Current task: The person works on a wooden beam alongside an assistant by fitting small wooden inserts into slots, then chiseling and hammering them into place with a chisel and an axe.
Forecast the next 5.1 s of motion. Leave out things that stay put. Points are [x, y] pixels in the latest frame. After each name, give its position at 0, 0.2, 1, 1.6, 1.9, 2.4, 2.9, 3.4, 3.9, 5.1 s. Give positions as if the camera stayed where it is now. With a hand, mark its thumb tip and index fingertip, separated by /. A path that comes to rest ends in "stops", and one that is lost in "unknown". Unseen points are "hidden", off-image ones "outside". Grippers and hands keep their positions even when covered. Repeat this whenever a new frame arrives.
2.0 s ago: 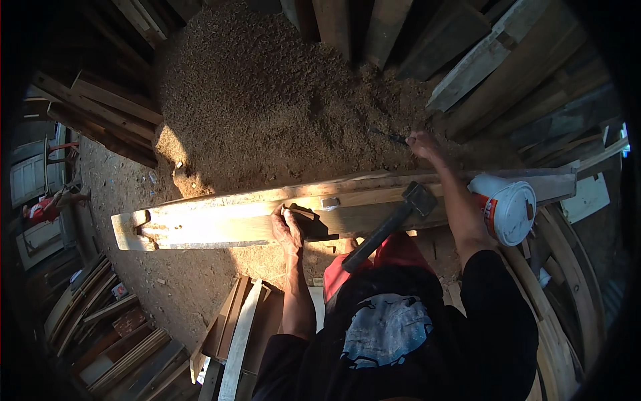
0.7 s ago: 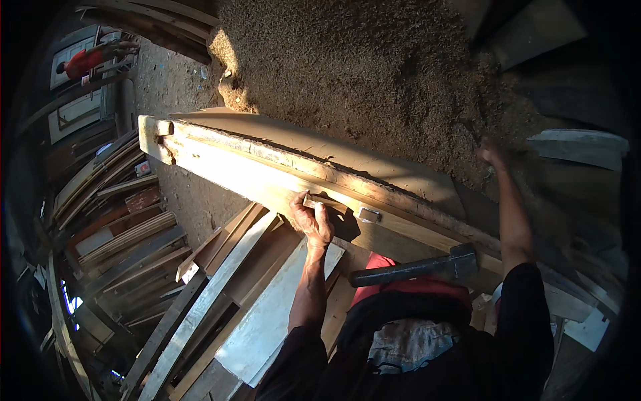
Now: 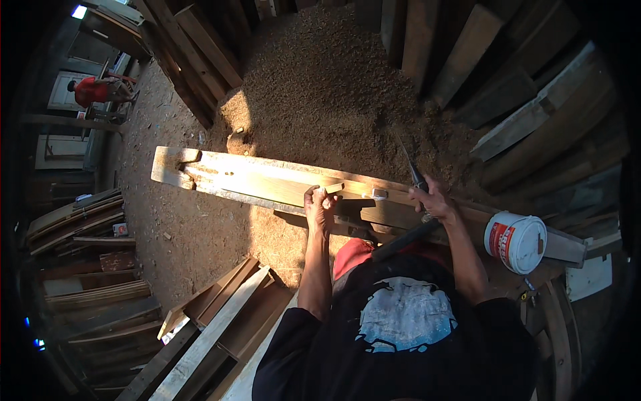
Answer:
wide-bladed chisel: [417, 175] [399, 183] [355, 189] [391, 195] [378, 188] [407, 176] [379, 169] [382, 183] [390, 196] [325, 191]
short wooden stick: [332, 189] [333, 190] [343, 209] [343, 200] [360, 190] [360, 190] [364, 184] [334, 199] [342, 197] [355, 181]
left hand: [324, 188]/[319, 184] [325, 191]/[329, 188] [353, 210]/[348, 195] [331, 191]/[342, 192] [342, 201]/[341, 200] [344, 213]/[340, 205] [376, 190]/[365, 182] [330, 193]/[342, 198] [344, 203]/[339, 195] [263, 146]/[259, 141]
right hand: [409, 190]/[413, 185] [387, 201]/[394, 197] [355, 206]/[364, 194] [383, 210]/[389, 202] [372, 203]/[379, 191] [401, 182]/[406, 181] [373, 169]/[378, 170] [375, 190]/[377, 185] [385, 199]/[385, 197] [324, 200]/[334, 201]

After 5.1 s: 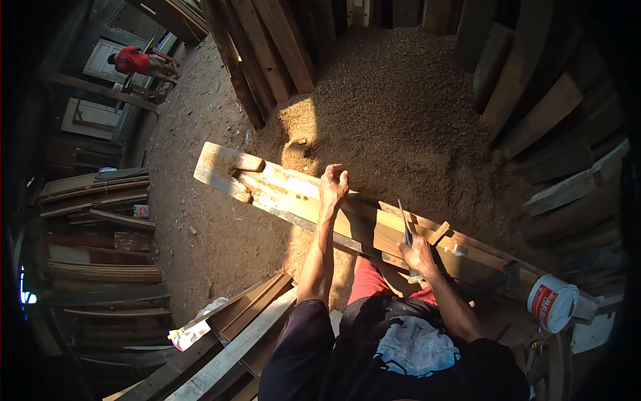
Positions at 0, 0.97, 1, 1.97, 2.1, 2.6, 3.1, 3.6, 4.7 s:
wide-bladed chisel: [409, 237] [427, 266] [427, 266] [413, 246] [407, 232] [412, 206] [411, 225] [411, 237] [467, 271]
small wooden wedge: [299, 142] [296, 151] [300, 151] [331, 134] [340, 147] [392, 212] [394, 221] [371, 228] [401, 244]
left hand: [345, 172]/[341, 165] [293, 151]/[293, 149] [297, 151]/[297, 149] [320, 127]/[323, 128] [329, 142]/[330, 144] [356, 188]/[364, 190] [389, 225]/[387, 211] [371, 237]/[370, 223] [406, 247]/[408, 245]
right hand: [402, 244]/[411, 246] [409, 272]/[428, 264] [409, 271]/[428, 264] [399, 248]/[413, 248] [393, 231]/[400, 235] [395, 205]/[394, 197] [398, 229]/[398, 218] [403, 233]/[403, 230] [462, 264]/[461, 263]

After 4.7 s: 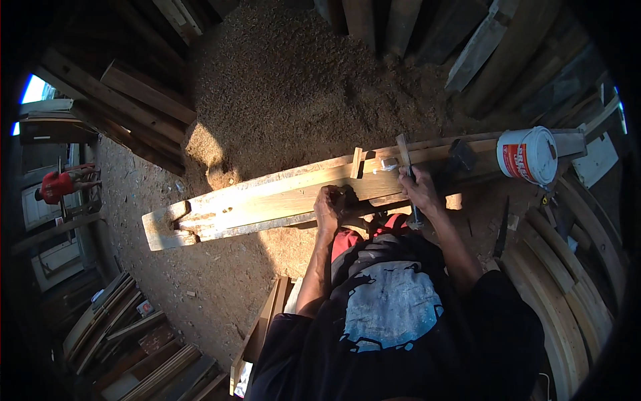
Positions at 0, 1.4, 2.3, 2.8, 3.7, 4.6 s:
wide-bladed chisel: [411, 178] [396, 182] [411, 176] [408, 173] [409, 177] [388, 187]
small wooden wedge: [337, 193] [336, 191] [392, 177] [390, 169] [388, 175] [329, 194]
left hand: [338, 194]/[339, 191] [339, 194]/[341, 187] [389, 186]/[384, 176] [388, 188]/[384, 175] [386, 187]/[382, 180] [334, 198]/[329, 190]
right hand: [400, 176]/[400, 175] [384, 178]/[379, 165] [401, 176]/[401, 173] [398, 174]/[400, 169] [399, 175]/[399, 172] [377, 182]/[376, 178]

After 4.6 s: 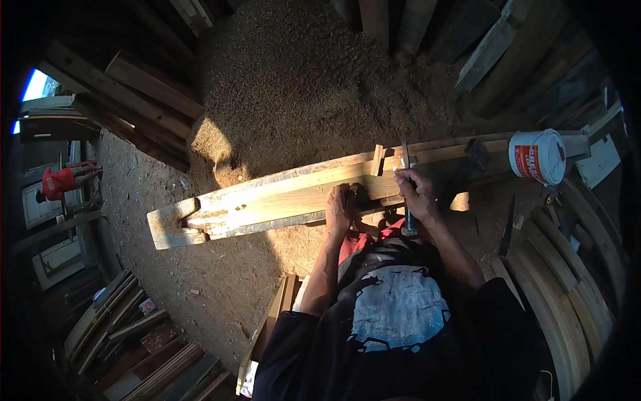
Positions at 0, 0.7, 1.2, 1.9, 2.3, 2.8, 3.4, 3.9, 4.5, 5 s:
axe with dark handle: [463, 172] [463, 172] [464, 168] [531, 170] [530, 200] [527, 200] [525, 198] [525, 194] [527, 197] [534, 201]
wide-bladed chisel: [409, 184] [375, 225] [329, 186] [338, 171] [336, 175] [338, 177] [341, 181] [340, 178] [352, 183] [352, 183]
small wooden wedge: [349, 191] hidden hidden [379, 231] stops
left hand: [352, 196]/[347, 187] [386, 243]/[409, 232] [349, 172]/[339, 161] [359, 156]/[348, 157] [353, 157]/[347, 159] [358, 159]/[345, 162] [355, 159]/[343, 158] [353, 156]/[343, 155] [367, 163]/[360, 162] [368, 167]/[362, 165]
right hand: [398, 180]/[396, 176] [384, 209]/[379, 191] [444, 173]/[463, 166] [494, 194]/[501, 171] [493, 216]/[498, 184] [490, 218]/[491, 194] [489, 222]/[483, 180] [490, 213]/[486, 185] [491, 212]/[486, 197] [479, 220]/[478, 187]

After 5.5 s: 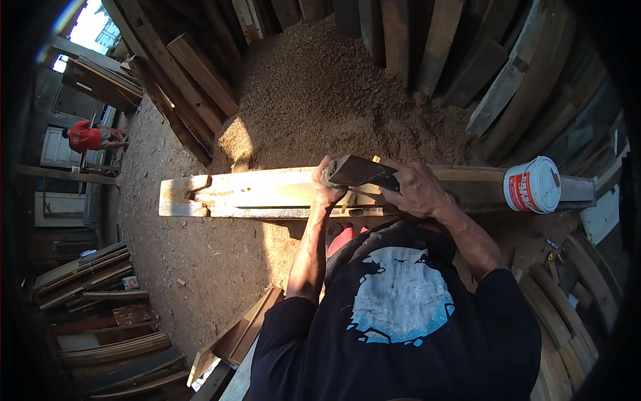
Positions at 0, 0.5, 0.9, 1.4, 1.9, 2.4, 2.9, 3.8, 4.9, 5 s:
axe with dark handle: [376, 175] [444, 197] [444, 191] [451, 192] stops
wide-bladed chisel: [332, 178] [322, 193] [359, 190] [409, 194] [355, 191] stops
small wooden wedge: [353, 195] [353, 195] [352, 195] [351, 194] [334, 202] [359, 195] [399, 194] [402, 186] [403, 184] hidden
left hand: [351, 173]/[344, 161] [338, 184]/[330, 169] [388, 216]/[399, 197] [364, 218]/[356, 195] [335, 207]/[337, 203] [356, 208]/[353, 199] [394, 211]/[396, 197] [405, 207]/[398, 190] [400, 208]/[397, 192] [397, 206]/[397, 196]
right hand: [388, 193]/[387, 171] [438, 207]/[444, 203] [437, 201]/[445, 187] [405, 204]/[409, 188] [361, 197]/[355, 191] [371, 202]/[368, 195] [409, 201]/[409, 196] [411, 188]/[410, 185] [414, 185]/[411, 176] [426, 183]/[425, 171]

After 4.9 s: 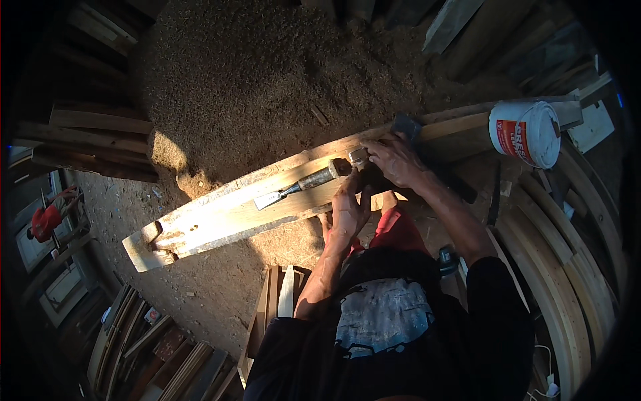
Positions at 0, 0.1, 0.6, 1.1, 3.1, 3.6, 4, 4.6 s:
axe with dark handle: [429, 158] [429, 158] [412, 159] [404, 167] [430, 166] stops
left hand: [365, 189]/[356, 170] [360, 190]/[357, 176] [351, 165]/[351, 155] [348, 165]/[350, 154] [347, 171]/[348, 157] [355, 203]/[353, 183] [360, 194]/[353, 165] [363, 190]/[352, 165]
right hand: [375, 155]/[369, 145] [390, 151]/[386, 135] [414, 182]/[422, 159] [400, 191]/[410, 166] [369, 164]/[364, 154] [375, 163]/[370, 160] stops

